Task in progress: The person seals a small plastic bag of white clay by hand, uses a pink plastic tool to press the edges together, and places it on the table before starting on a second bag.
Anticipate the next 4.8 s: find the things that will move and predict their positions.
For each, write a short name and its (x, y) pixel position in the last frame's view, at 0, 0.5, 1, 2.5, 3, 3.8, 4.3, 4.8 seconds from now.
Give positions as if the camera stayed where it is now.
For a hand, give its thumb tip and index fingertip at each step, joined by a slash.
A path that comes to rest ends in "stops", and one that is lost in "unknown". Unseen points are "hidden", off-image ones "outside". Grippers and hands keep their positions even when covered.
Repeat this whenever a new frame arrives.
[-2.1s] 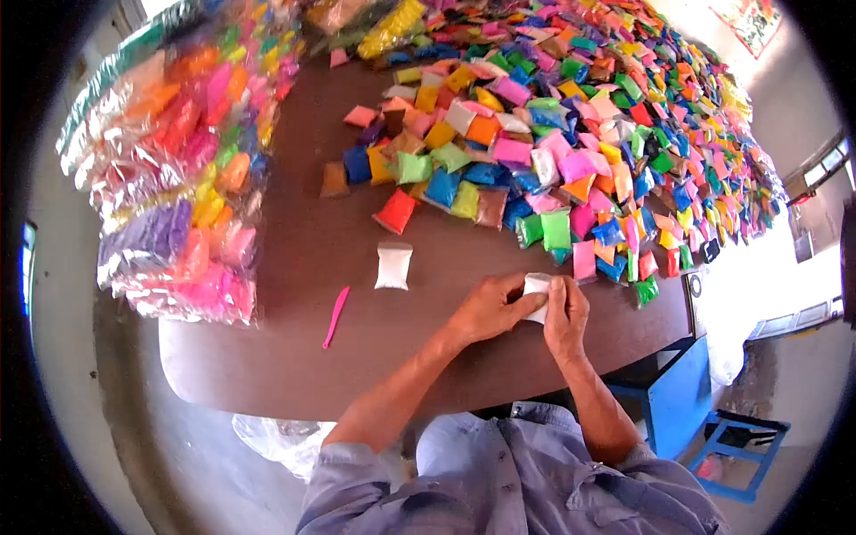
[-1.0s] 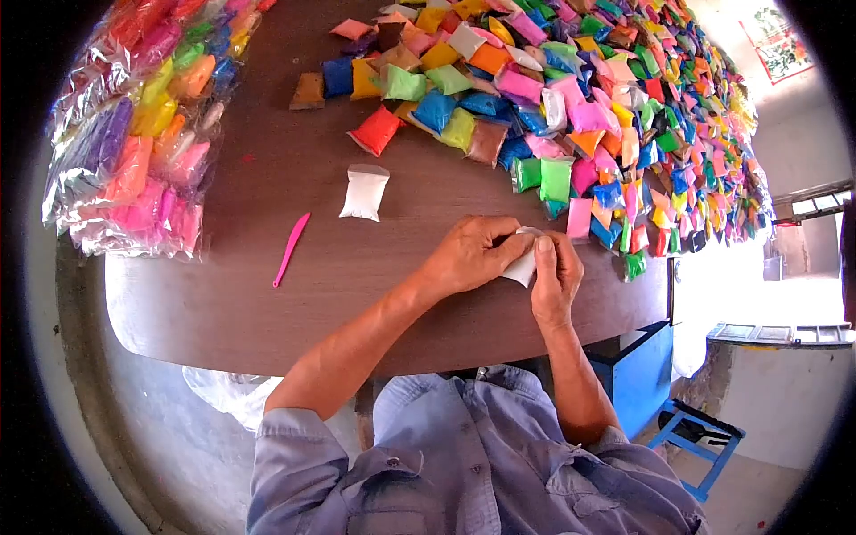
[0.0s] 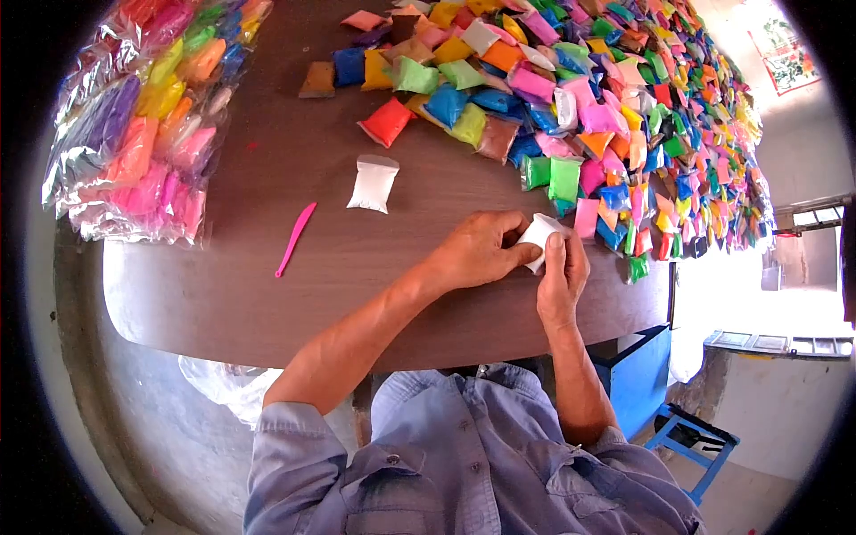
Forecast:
small bag of white clay: (540, 241) (541, 243) (535, 249) (526, 264) (530, 261) (527, 264) (531, 265) (528, 276)
left hand: (538, 251)/(525, 241) (535, 255)/(526, 240) (539, 242)/(521, 244) (533, 234)/(523, 233) (535, 231)/(527, 231) (533, 233)/(527, 235) (530, 232)/(519, 247) (523, 252)/(517, 258)
right hand: (556, 234)/(545, 230) (559, 234)/(546, 225) (552, 237)/(542, 235) (550, 241)/(542, 240) (556, 239)/(548, 238) (552, 242)/(546, 243) (553, 240)/(540, 250) (554, 253)/(541, 256)

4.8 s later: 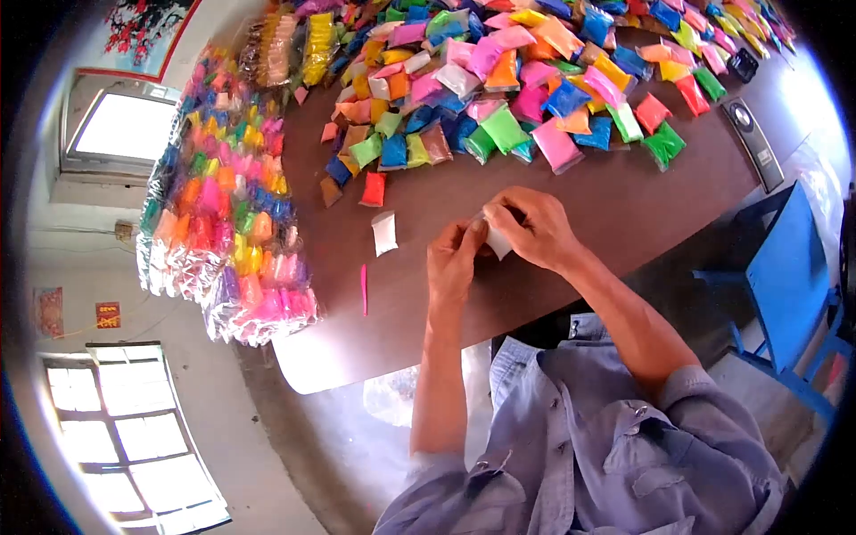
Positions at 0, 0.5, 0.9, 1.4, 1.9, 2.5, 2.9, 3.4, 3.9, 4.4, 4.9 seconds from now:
small bag of white clay: (496, 238) (494, 243) (495, 234) (495, 242) (492, 242) (495, 241) (486, 233) (483, 227) (476, 216) stops

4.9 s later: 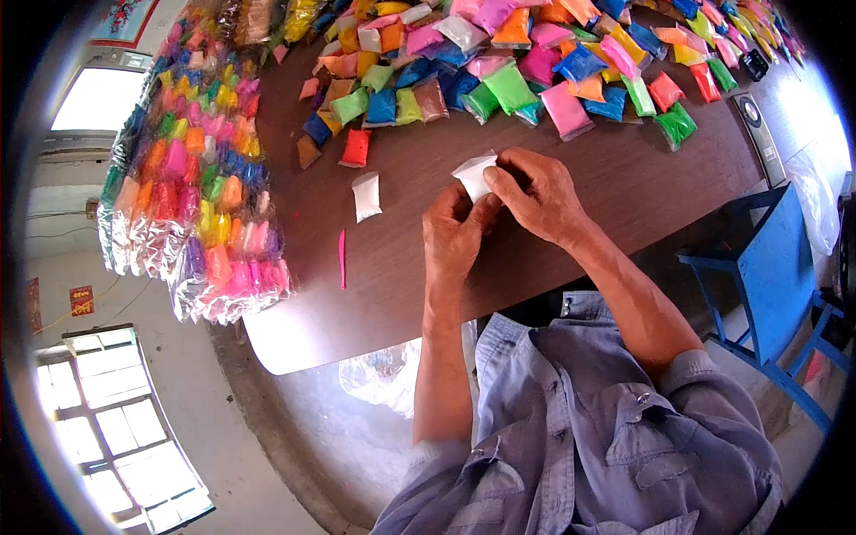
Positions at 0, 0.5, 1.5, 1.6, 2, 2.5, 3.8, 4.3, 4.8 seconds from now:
small bag of white clay: (476, 178) (480, 180) (485, 197) (487, 197) (486, 201) (488, 206) (482, 194) (480, 189) (479, 182)
left hand: (494, 193)/(489, 193) (489, 193)/(486, 190) (479, 190)/(480, 200) (478, 191)/(481, 195) (470, 189)/(474, 183) (470, 189)/(474, 185) (481, 201)/(479, 205) (486, 204)/(479, 195) (491, 202)/(479, 186)

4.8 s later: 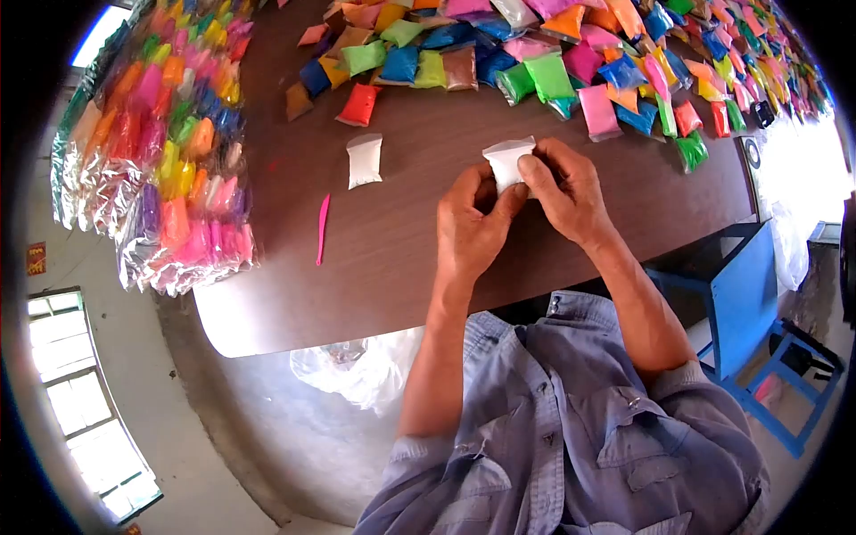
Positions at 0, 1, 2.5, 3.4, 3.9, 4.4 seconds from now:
small bag of white clay: (510, 165) (512, 167) (515, 194) (528, 207) stops
pink plastic clay knife: (322, 229) (322, 229) (322, 229) (320, 221) (320, 234) (494, 199)
left hand: (520, 188)/(505, 169) (517, 182)/(508, 184) (484, 170)/(488, 174) (317, 227)/(314, 224) (315, 239)/(314, 236) (498, 202)/(492, 197)
right hand: (522, 161)/(525, 167) (530, 160)/(529, 156) (521, 174)/(524, 161) (535, 238)/(538, 210) (539, 244)/(544, 216) (548, 243)/(545, 231)

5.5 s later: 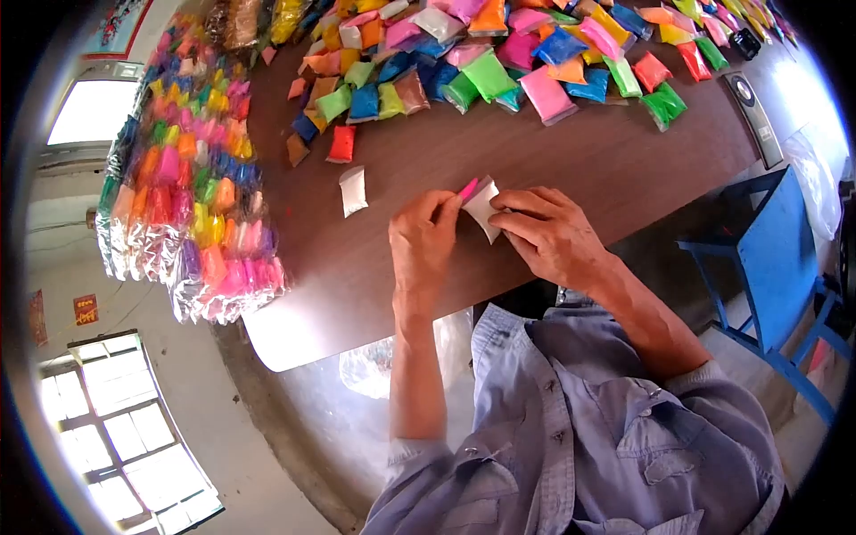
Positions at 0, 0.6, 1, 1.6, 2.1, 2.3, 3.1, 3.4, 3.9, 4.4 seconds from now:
pink plastic clay knife: (460, 198) (445, 212) (475, 194) (476, 187) (457, 211) (445, 211) (458, 220) (458, 220) (459, 216) (478, 187)
left hand: (456, 201)/(452, 200) (441, 217)/(438, 215) (468, 196)/(465, 193) (470, 184)/(465, 182) (454, 213)/(450, 211) (442, 214)/(437, 213) (458, 221)/(454, 218) (457, 226)/(453, 224) (458, 220)/(451, 217) (475, 183)/(470, 182)

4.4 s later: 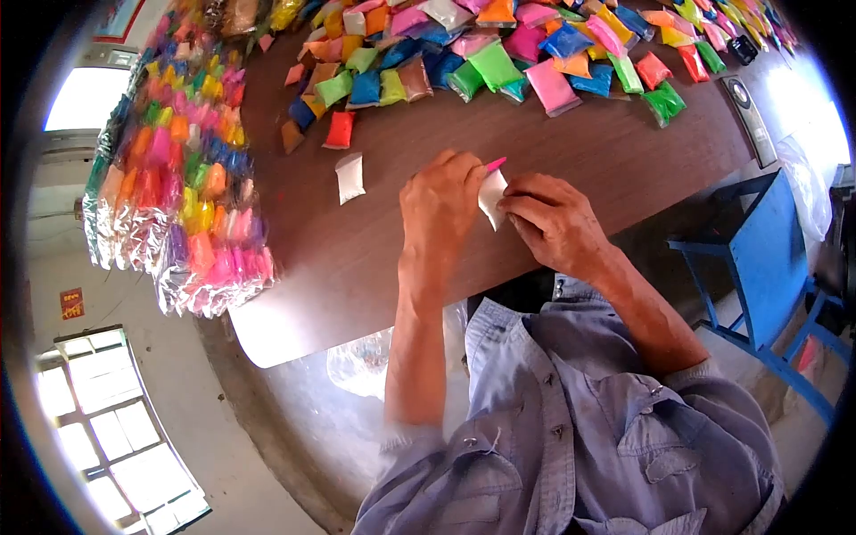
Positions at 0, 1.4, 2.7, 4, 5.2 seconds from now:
small bag of white clay: (492, 198) (485, 196) (475, 199) stops
pink plastic clay knife: (487, 170) (470, 205) (443, 215) (434, 216) (454, 216)
left hand: (480, 169)/(474, 169) (461, 214)/(457, 211) (441, 224)/(434, 225) (429, 224)/(425, 223) (453, 225)/(450, 223)
right hand: (517, 219)/(508, 208) (511, 219)/(502, 200) (502, 207)/(494, 191) (499, 208)/(495, 191) (491, 216)/(484, 188)

